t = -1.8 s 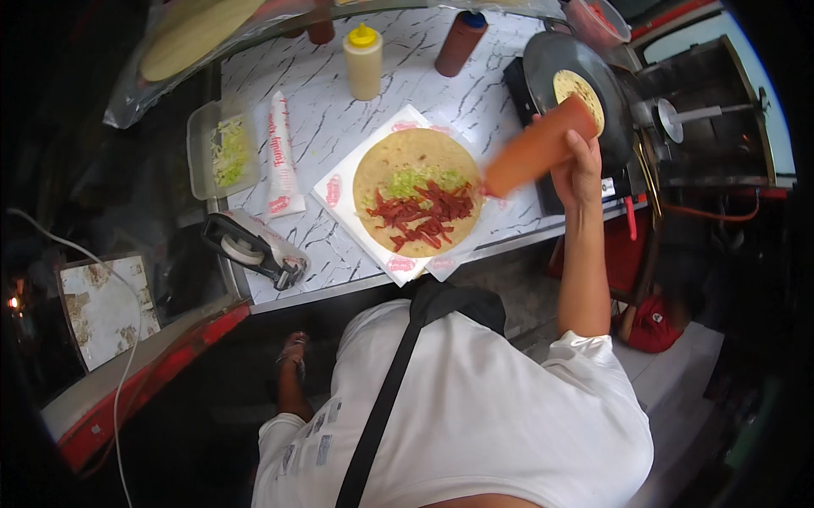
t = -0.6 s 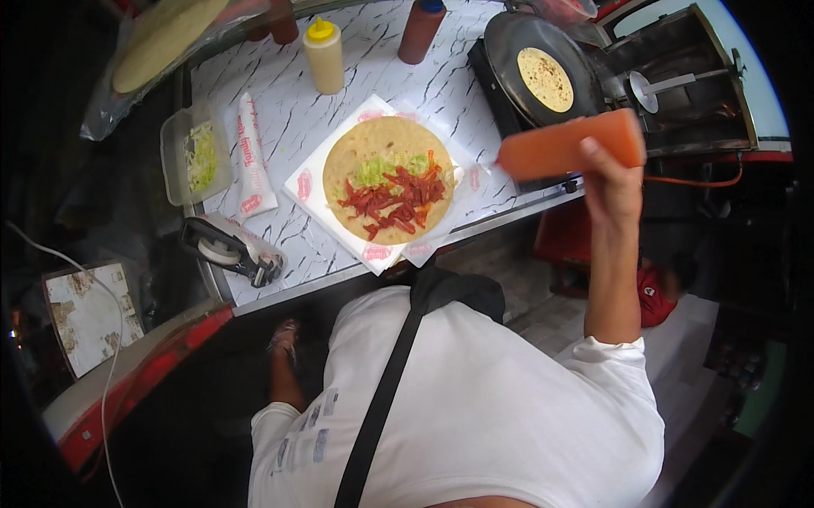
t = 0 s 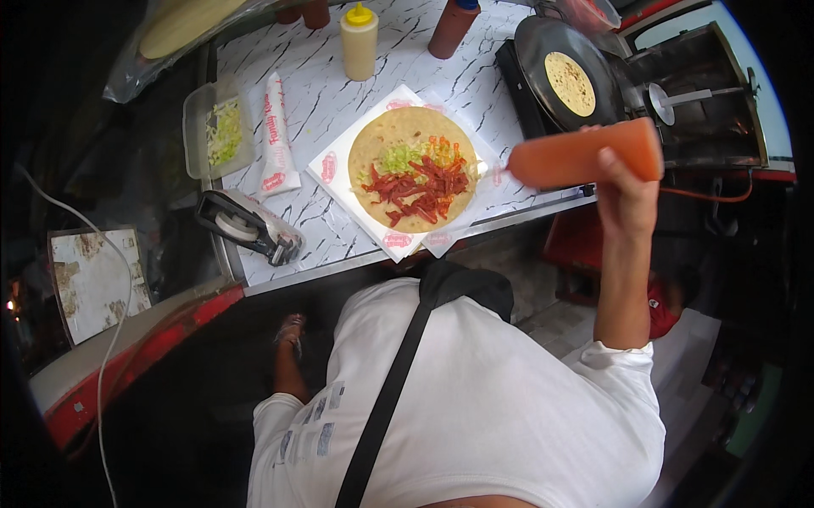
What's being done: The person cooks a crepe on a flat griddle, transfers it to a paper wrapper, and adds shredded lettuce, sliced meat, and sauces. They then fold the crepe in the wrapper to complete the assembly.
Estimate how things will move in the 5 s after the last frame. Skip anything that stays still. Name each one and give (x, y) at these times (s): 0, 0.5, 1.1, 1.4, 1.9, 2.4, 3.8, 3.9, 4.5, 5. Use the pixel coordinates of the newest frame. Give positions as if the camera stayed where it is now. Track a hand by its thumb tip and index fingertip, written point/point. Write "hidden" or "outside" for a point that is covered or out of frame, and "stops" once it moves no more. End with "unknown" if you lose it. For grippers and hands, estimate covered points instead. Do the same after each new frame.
orange sauce squeeze bottle with red cap: (584, 155) (584, 141) (536, 126) (543, 143) (611, 152) (599, 156) (419, 31) stops
mayonnaise squeeze bottle with yellow cap: (360, 43) (360, 43) (360, 43) (360, 43) (360, 43) (360, 43) (360, 43) (360, 43) (526, 82) (603, 127)
left hand: (295, 312)/(297, 311) (299, 315)/(302, 316) (308, 327)/(307, 326) (312, 330)/(312, 330) (321, 325)/(322, 324) (312, 311)/(315, 309) (295, 333)/(298, 332) (299, 335)/(302, 334) (299, 321)/(300, 321) (297, 311)/(297, 307)
right hand: (600, 150)/(615, 128) (585, 144)/(603, 119) (544, 122)/(558, 92) (557, 113)/(574, 87) (599, 140)/(615, 117) (587, 153)/(606, 124) (435, 40)/(420, 36) (405, 55)/(404, 56) (531, 73)/(526, 45) (588, 138)/(613, 109)

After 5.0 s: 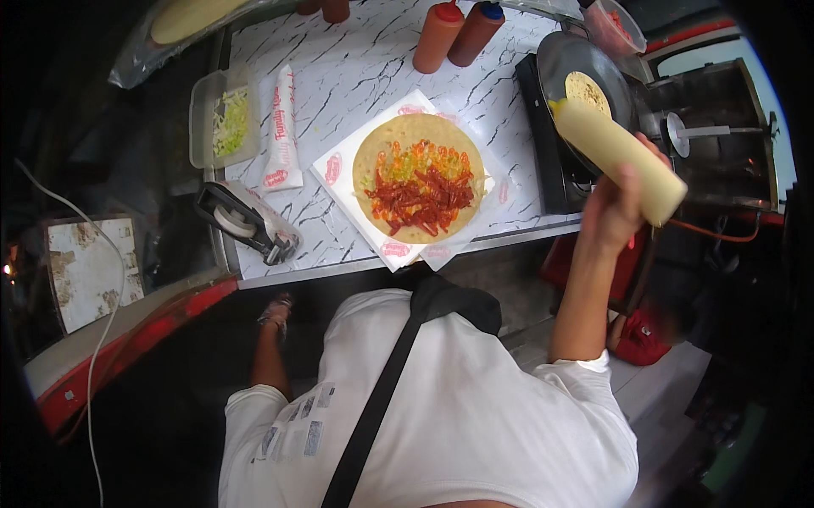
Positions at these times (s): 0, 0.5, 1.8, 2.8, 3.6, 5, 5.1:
mayonnaise squeeze bottle with yellow cap: (618, 161) (550, 178) (544, 181) (493, 137) (496, 187) (345, 50) (345, 46)
left hand: (291, 303)/(291, 299) (298, 305)/(299, 306) (301, 306)/(302, 304) (298, 314)/(303, 316) (298, 300)/(301, 297) (284, 302)/(287, 309) (285, 301)/(288, 307)
right hand: (601, 169)/(631, 140) (561, 187)/(582, 157) (563, 181)/(581, 149) (490, 158)/(508, 123) (497, 190)/(512, 154) (376, 41)/(356, 41) (375, 40)/(355, 42)

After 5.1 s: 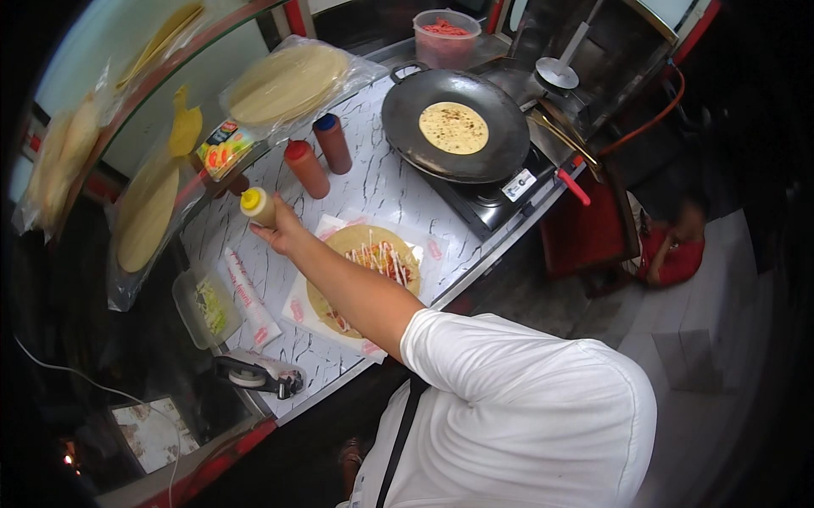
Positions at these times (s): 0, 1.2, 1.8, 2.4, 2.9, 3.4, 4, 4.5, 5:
gold metal tongs: (565, 137) (588, 132) (537, 70) (577, 125) (511, 111) (499, 114) (574, 125) (567, 134) (557, 135)
small toasted flatbread: (454, 128) (454, 128) (467, 100) (454, 113) (454, 113) (454, 112) (461, 104) stops
left hand: (338, 424)/(344, 427) (496, 291)/(486, 301) (523, 220)/(510, 235) (384, 336)/(386, 344) (302, 340)/(306, 338) (318, 338)/(321, 337) (306, 352)/(308, 353) (302, 321)/(306, 327) (319, 311)/(317, 307)
right hand: (275, 192)/(265, 200) (603, 159)/(605, 140) (557, 95)/(556, 81) (591, 143)/(592, 133) (545, 135)/(542, 124) (527, 131)/(527, 117) (587, 146)/(589, 135) (583, 152)/(591, 144) (575, 164)/(575, 145)

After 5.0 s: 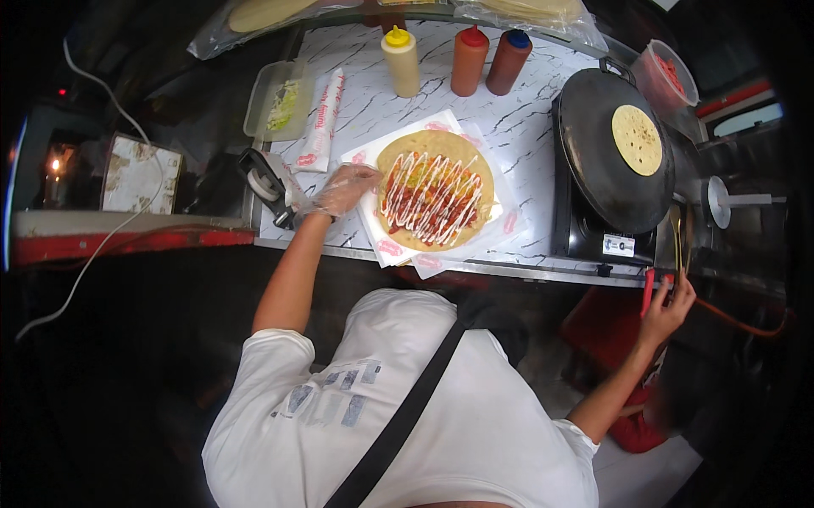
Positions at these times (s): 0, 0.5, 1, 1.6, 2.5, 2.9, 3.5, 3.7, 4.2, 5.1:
large tortilla with meat and lettuce: (432, 190) (437, 185) (436, 184) (443, 192) (423, 215) (425, 220) (419, 219) (422, 214) (431, 193) (431, 189)
white paper wrapper with red print: (505, 221) (505, 221) (505, 221) (505, 221) (505, 221) (449, 193) (449, 188) (449, 188) (446, 188) (440, 181)
left hand: (374, 181)/(375, 177) (394, 189)/(389, 184) (399, 211)/(416, 200) (428, 176)/(436, 167) (410, 219)/(422, 210) (388, 234)/(411, 215) (384, 232)/(396, 226) (391, 219)/(398, 212) (414, 194)/(425, 177) (409, 193)/(407, 171)
right hand: (667, 280)/(681, 268) (527, 230)/(534, 207) (463, 129)/(477, 127) (441, 144)/(456, 151) (420, 253)/(413, 241) (392, 271)/(393, 265) (427, 252)/(428, 237) (446, 239)/(447, 235) (459, 183)/(462, 184) (431, 202)/(428, 179)

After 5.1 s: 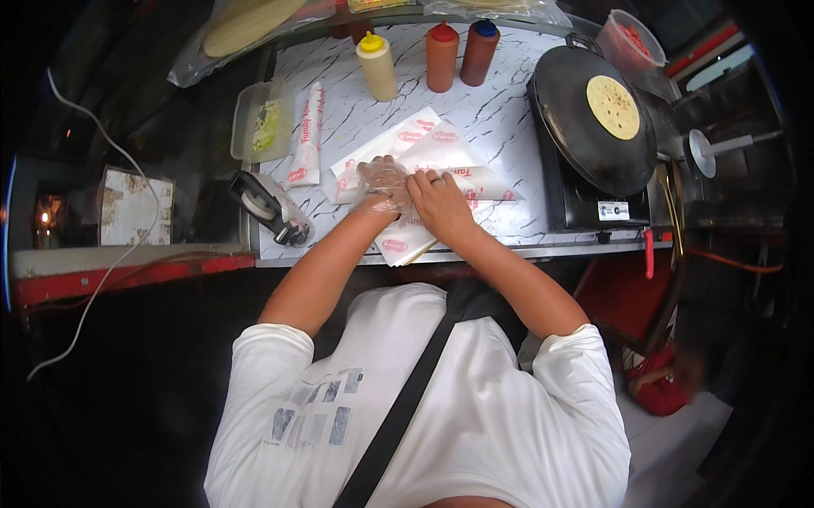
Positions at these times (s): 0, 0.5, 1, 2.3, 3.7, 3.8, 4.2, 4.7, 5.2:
large tortilla with meat and lettuce: (424, 185) (409, 190) (417, 185) (422, 153) (347, 177) (352, 179) (389, 211) (428, 245) (270, 244)
white paper wrapper with red print: (430, 178) (422, 180) (429, 175) (425, 150) (348, 164) (355, 167) (388, 200) (424, 233) (262, 232)
left hand: (401, 194)/(397, 173) (338, 190)/(354, 216) (381, 202)/(382, 181) (397, 179)/(389, 146) (356, 197)/(364, 166) (360, 198)/(364, 169) (406, 240)/(399, 213) (448, 265)/(440, 243) (312, 264)/(303, 253)
right hand: (425, 199)/(419, 177) (410, 198)/(385, 178) (414, 196)/(393, 177) (435, 167)/(429, 144) (538, 309)/(535, 304) (538, 286)/(536, 284) (556, 292)/(551, 287) (428, 237)/(443, 214) (298, 226)/(297, 213)

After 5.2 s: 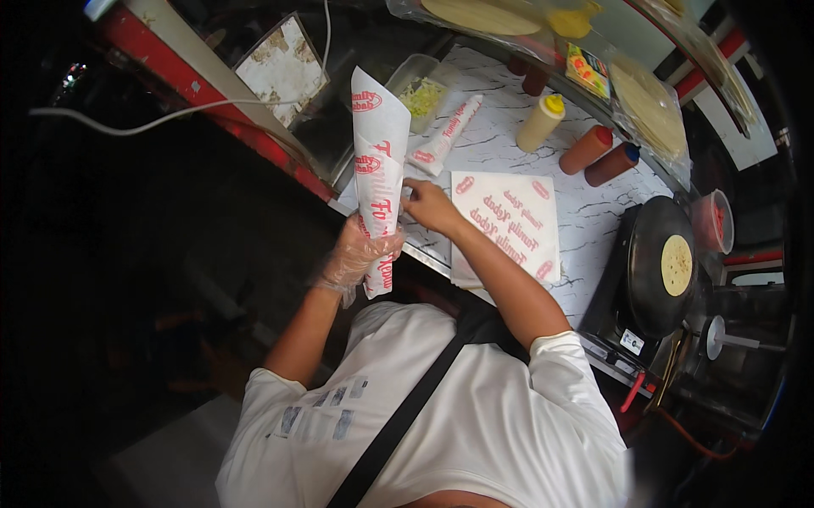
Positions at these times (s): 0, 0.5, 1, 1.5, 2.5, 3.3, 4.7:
large tortilla with meat and lettuce: (380, 197) (379, 160) (459, 191) (543, 203) (526, 242) (522, 231) (512, 246)
white paper wrapper with red print: (379, 182) (382, 147) (467, 178) (553, 190) (528, 240) (529, 229) (520, 244)
left hand: (405, 239)/(398, 224) (397, 205)/(393, 180) (465, 236)/(464, 201) (536, 246)/(543, 196) (476, 266)/(475, 263) (478, 222)/(498, 208) (490, 214)/(500, 201)
right hand: (395, 198)/(397, 186) (405, 217)/(410, 220) (456, 220)/(474, 220) (528, 237)/(547, 204) (501, 281)/(513, 281) (546, 290)/(554, 282) (497, 243)/(502, 231)

